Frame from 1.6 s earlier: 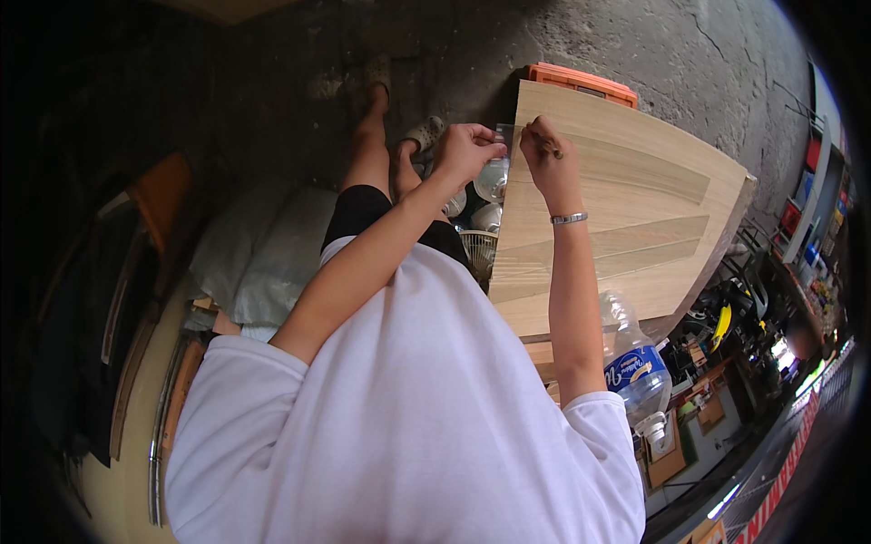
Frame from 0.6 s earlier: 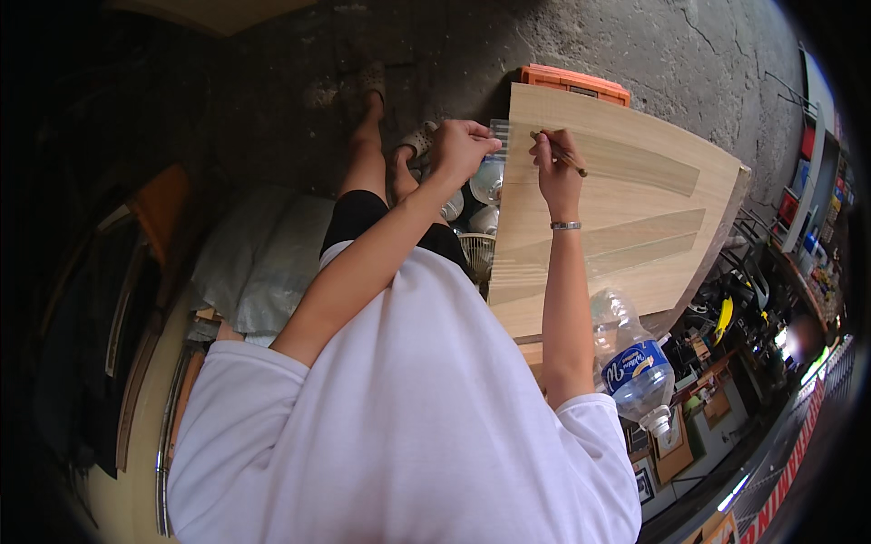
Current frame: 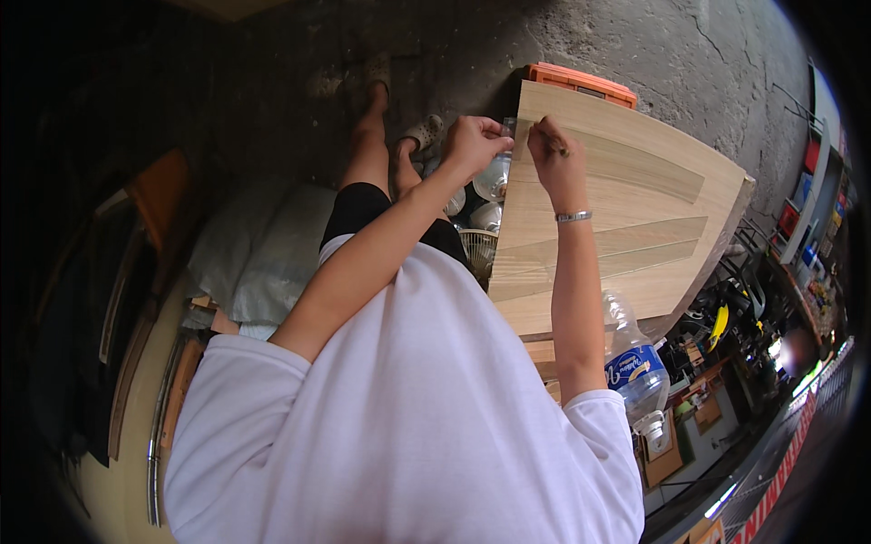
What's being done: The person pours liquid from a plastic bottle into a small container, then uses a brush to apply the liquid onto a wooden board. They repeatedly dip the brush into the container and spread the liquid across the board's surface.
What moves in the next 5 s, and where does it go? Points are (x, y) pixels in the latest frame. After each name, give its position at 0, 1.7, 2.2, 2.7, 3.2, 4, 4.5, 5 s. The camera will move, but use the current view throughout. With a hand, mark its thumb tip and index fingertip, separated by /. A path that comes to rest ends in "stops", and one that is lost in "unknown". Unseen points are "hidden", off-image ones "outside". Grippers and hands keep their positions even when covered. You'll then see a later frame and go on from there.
pen-shaped glass cutter: (553, 141) (545, 168) (575, 158) (567, 158) (552, 144) (578, 163) (557, 153) (547, 169)
bunch of narrow glass strips: (612, 162) (604, 165) (600, 162) (600, 164) (603, 164) (596, 165) stops
left hand: (511, 144)/(505, 138) (510, 150)/(506, 142) (487, 150)/(485, 143) (505, 152)/(499, 144) (512, 153)/(507, 144) (478, 150)/(476, 141) (506, 156)/(499, 144) (511, 153)/(506, 143)
right hand: (531, 136)/(539, 138) (525, 156)/(532, 159) (566, 137)/(561, 135) (547, 140)/(549, 141) (533, 136)/(539, 137) (566, 146)/(561, 144) (535, 138)/(542, 140) (526, 158)/(531, 158)

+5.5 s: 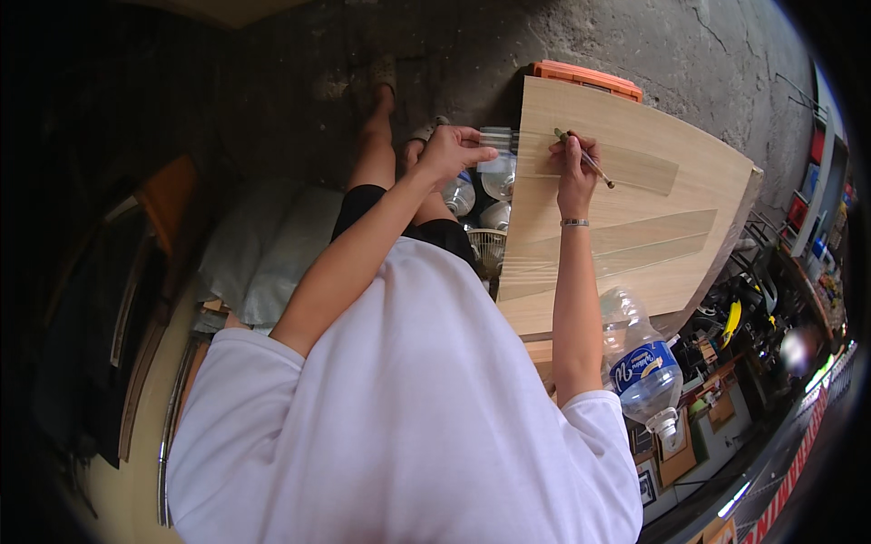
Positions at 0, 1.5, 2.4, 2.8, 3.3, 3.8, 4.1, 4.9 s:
pen-shaped glass cutter: (584, 158) (578, 376) (622, 393) (565, 360) (597, 232) (569, 154) (569, 149) (559, 140)
stack of small glass pieces: (490, 152) (629, 364) hidden hidden hidden hidden hidden hidden
left hand: (495, 156)/(494, 147) (621, 376)/(620, 360) (618, 300)/(605, 288) (507, 138)/(493, 131) (503, 146)/(494, 140) (514, 151)/(508, 145) (515, 151)/(510, 146) (520, 153)/(516, 146)
right hand: (573, 139)/(567, 136) (600, 363)/(596, 363) (645, 403)/(640, 396) (586, 365)/(588, 343) (591, 205)/(594, 204) (551, 136)/(553, 135) (545, 131)/(555, 129) (532, 131)/(540, 132)

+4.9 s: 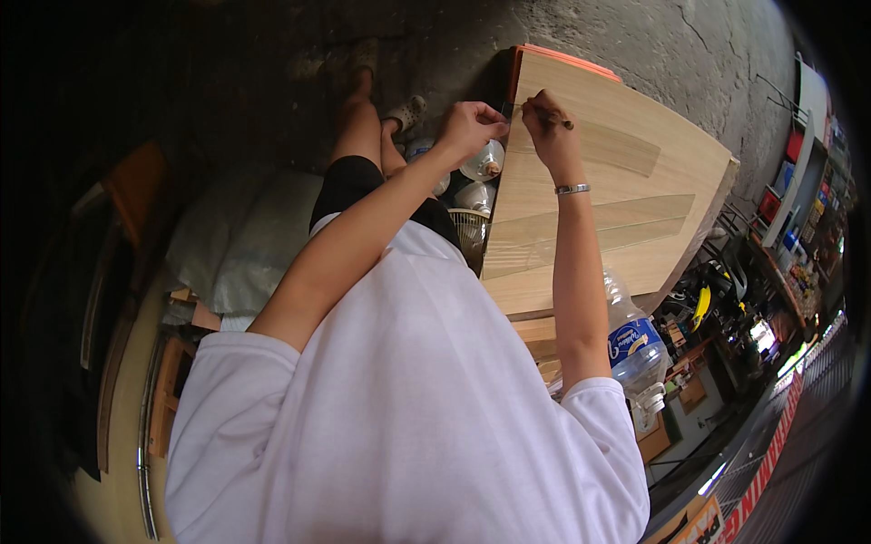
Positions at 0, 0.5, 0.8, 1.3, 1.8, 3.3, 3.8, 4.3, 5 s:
pen-shaped glass cutter: (551, 117) (541, 181) (571, 137) (557, 126) (548, 116) (547, 124) (569, 153) (564, 139) (547, 123)
left hand: (508, 129)/(504, 122) (507, 129)/(504, 124) (477, 123)/(474, 120) (500, 128)/(492, 124) (508, 126)/(503, 121) (507, 131)/(497, 126) (499, 132)/(493, 128) (499, 130)/(489, 124) (507, 131)/(495, 123)
right hand: (524, 107)/(532, 108) (519, 159)/(526, 166) (558, 116)/(554, 117) (536, 113)/(539, 117) (524, 108)/(533, 110) (526, 114)/(534, 116) (552, 133)/(548, 135) (546, 119)/(544, 120) (525, 116)/(534, 118)

